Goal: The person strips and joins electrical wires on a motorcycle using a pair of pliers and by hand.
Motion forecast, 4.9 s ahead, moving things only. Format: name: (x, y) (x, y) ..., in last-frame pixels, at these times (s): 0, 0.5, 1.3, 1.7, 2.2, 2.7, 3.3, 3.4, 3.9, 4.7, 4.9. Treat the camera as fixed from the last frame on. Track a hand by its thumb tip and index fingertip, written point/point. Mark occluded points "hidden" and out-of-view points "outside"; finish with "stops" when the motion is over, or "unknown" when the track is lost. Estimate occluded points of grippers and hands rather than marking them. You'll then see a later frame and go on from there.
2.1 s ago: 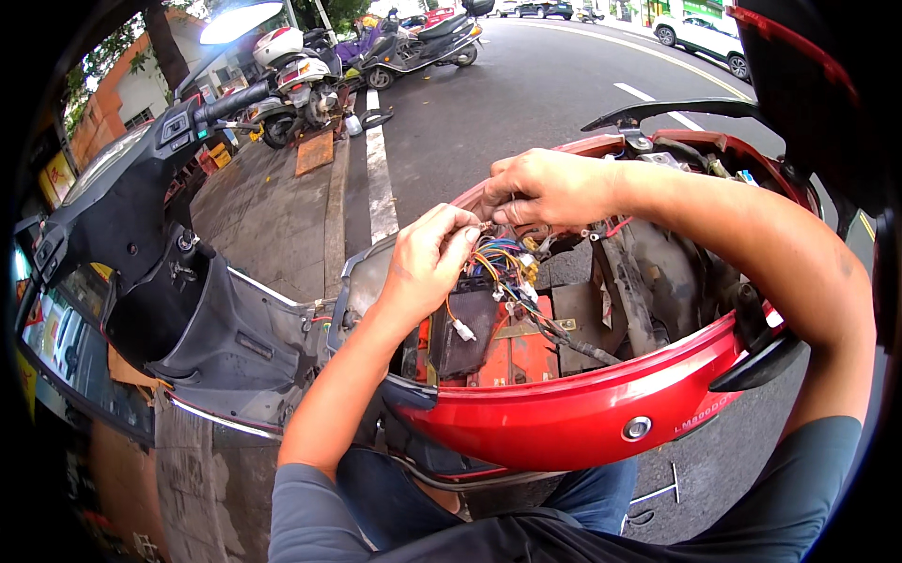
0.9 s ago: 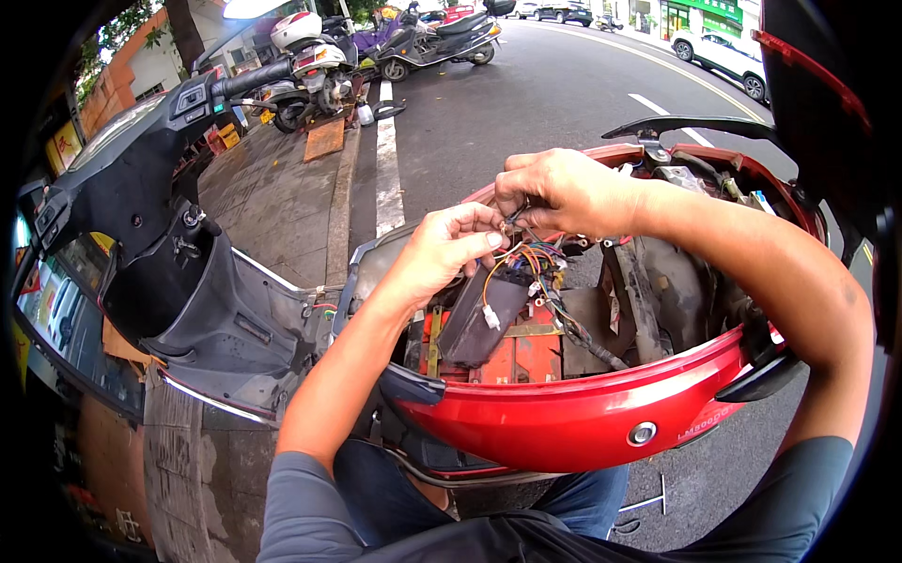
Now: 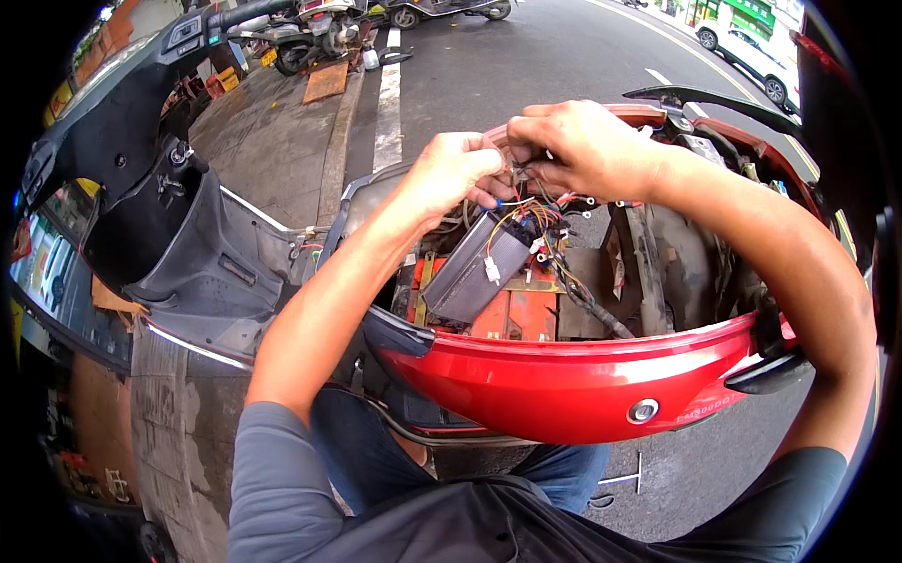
left hand: (506, 159)/(508, 163) (510, 157)/(513, 162) (515, 172)/(516, 171) (500, 153)/(501, 154) (505, 158)/(502, 155) (505, 152)/(500, 151) (506, 167)/(507, 157) (507, 168)/(509, 159) (511, 168)/(517, 165) (523, 158)/(531, 162) (518, 153)/(522, 160)
right hand: (540, 172)/(530, 149) (546, 166)/(536, 147) (540, 164)/(535, 149) (531, 145)/(542, 130) (517, 169)/(531, 171) (517, 166)/(526, 167) (525, 163)/(533, 170) (520, 172)/(532, 177) (536, 167)/(530, 149) (540, 162)/(535, 142) (546, 157)/(547, 139)

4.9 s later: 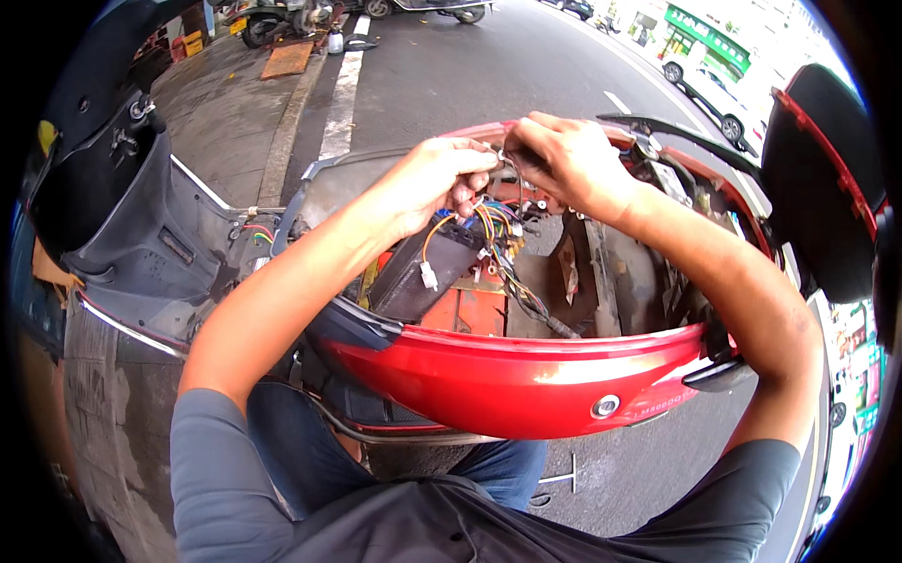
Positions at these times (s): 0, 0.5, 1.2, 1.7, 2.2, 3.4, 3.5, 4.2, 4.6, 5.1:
left hand: (491, 155)/(492, 163) (486, 164)/(486, 161) (487, 174)/(488, 165) (496, 166)/(495, 174) (489, 163)/(489, 170) (493, 167)/(494, 176) (494, 167)/(495, 176) (494, 171)/(494, 182) (495, 171)/(495, 178) (498, 178)/(493, 184)
right hand: (519, 163)/(523, 146) (508, 157)/(503, 167) (507, 165)/(504, 170) (513, 179)/(516, 167) (501, 174)/(505, 175) (506, 170)/(507, 170) (506, 170)/(507, 169) (509, 177)/(509, 174) (508, 177)/(518, 174) (517, 189)/(526, 185)

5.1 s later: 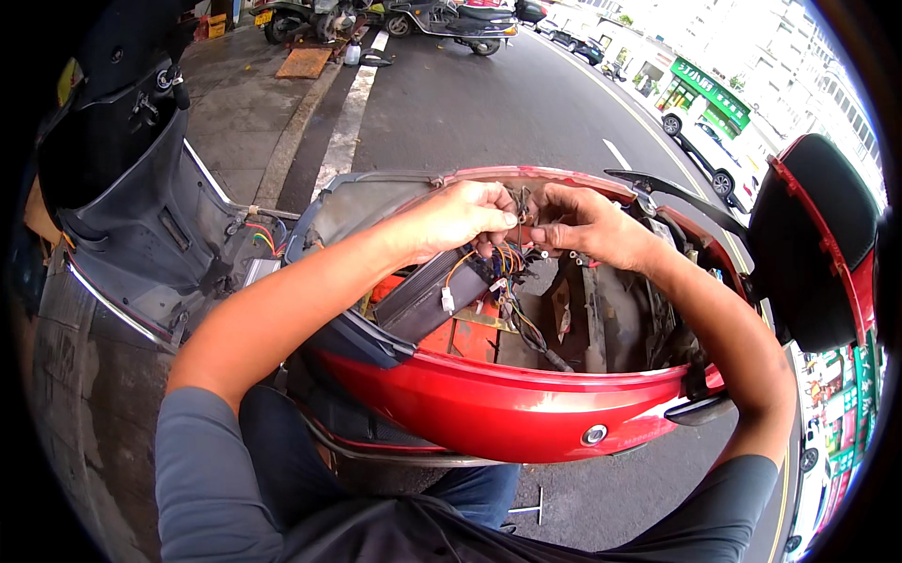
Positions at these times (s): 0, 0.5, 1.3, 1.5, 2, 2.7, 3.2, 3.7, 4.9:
left hand: (514, 219)/(509, 224) (511, 222)/(507, 227) (511, 195)/(507, 200) (508, 187)/(506, 194) (503, 183)/(502, 190) (502, 178)/(500, 185) (503, 202)/(507, 196) (500, 194)/(503, 186) (501, 196)/(507, 197)
right hand: (533, 233)/(540, 230) (537, 235)/(541, 231) (534, 223)/(528, 222) (534, 225)/(524, 228) (522, 235)/(525, 193) (519, 202)/(507, 212) (527, 209)/(515, 204) (510, 208)/(503, 220) (518, 208)/(523, 198)

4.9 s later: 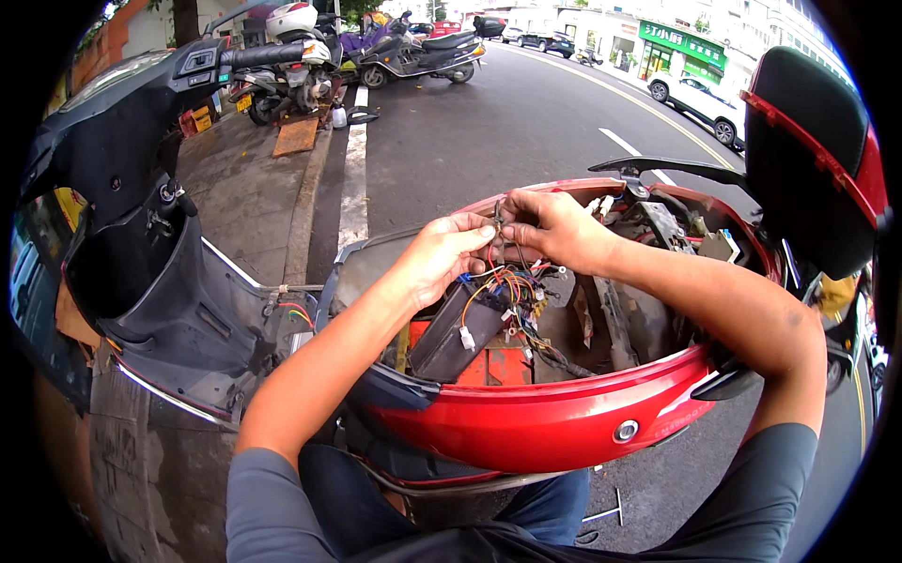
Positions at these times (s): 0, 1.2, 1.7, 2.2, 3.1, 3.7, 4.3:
left hand: (492, 228)/(499, 226) (493, 250)/(492, 245) (498, 255)/(500, 244) (495, 255)/(496, 256) (483, 225)/(481, 225) (499, 260)/(493, 260) (476, 291)/(479, 282)
right hand: (510, 235)/(513, 223) (519, 255)/(521, 241) (523, 257)/(521, 242) (521, 257)/(518, 240) (510, 242)/(507, 229) (514, 249)/(511, 237) (512, 291)/(521, 275)

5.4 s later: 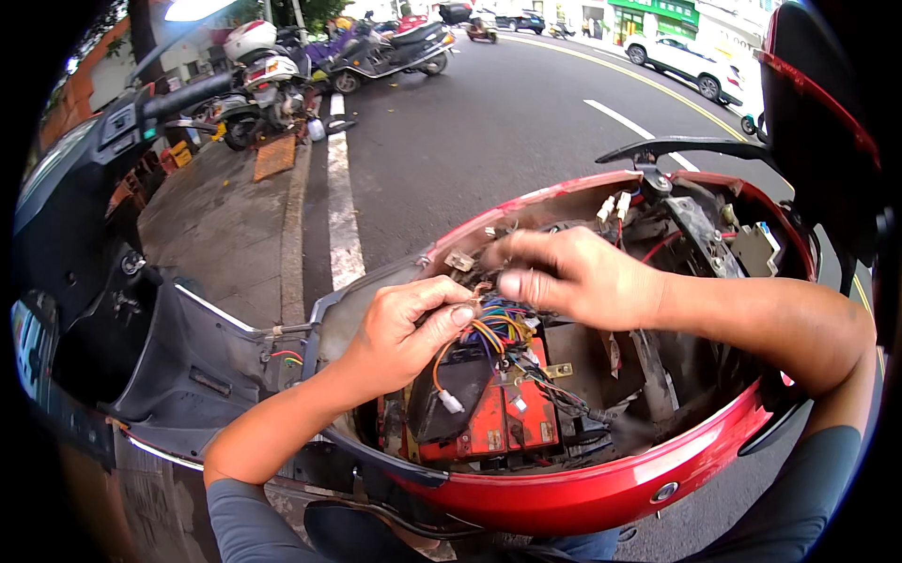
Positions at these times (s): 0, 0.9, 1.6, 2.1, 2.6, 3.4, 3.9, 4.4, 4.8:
bundle of coloured wires with black controller box: (490, 324) (524, 337) (509, 343) (494, 353) (508, 350) (507, 340) (506, 347) (511, 344) (515, 340)
left hand: (469, 311)/(469, 310) (496, 289)/(503, 282) (505, 281)/(507, 272) (491, 268)/(488, 266) (492, 274)/(487, 271) (504, 271)/(491, 266) (496, 263)/(500, 259) (494, 269)/(499, 256) (500, 249)/(491, 264)
right hand: (509, 294)/(495, 273) (536, 260)/(537, 236) (521, 283)/(531, 248) (535, 281)/(533, 260) (541, 276)/(532, 261) (526, 261)/(533, 235) (525, 274)/(527, 254) (534, 270)/(539, 251) (530, 273)/(535, 254)

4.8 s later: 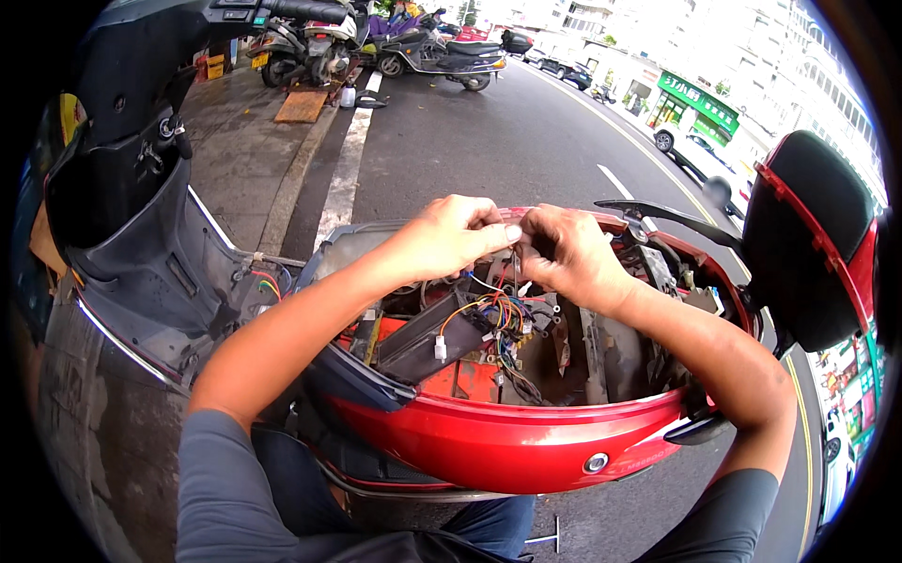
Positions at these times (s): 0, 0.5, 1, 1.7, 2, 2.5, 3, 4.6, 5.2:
left hand: (517, 230)/(501, 243) (501, 239)/(502, 227) (500, 238)/(503, 230) (515, 266)/(513, 250) (512, 250)/(521, 236) (508, 250)/(512, 242) (501, 254)/(505, 248) (453, 211)/(457, 204) (499, 262)/(493, 248)
right hand: (530, 257)/(538, 245) (537, 251)/(539, 245) (531, 258)/(537, 247) (533, 259)/(535, 248) (519, 269)/(518, 237) (534, 256)/(535, 251) (527, 261)/(531, 248) (736, 440)/(733, 433) (493, 546)/(501, 541)

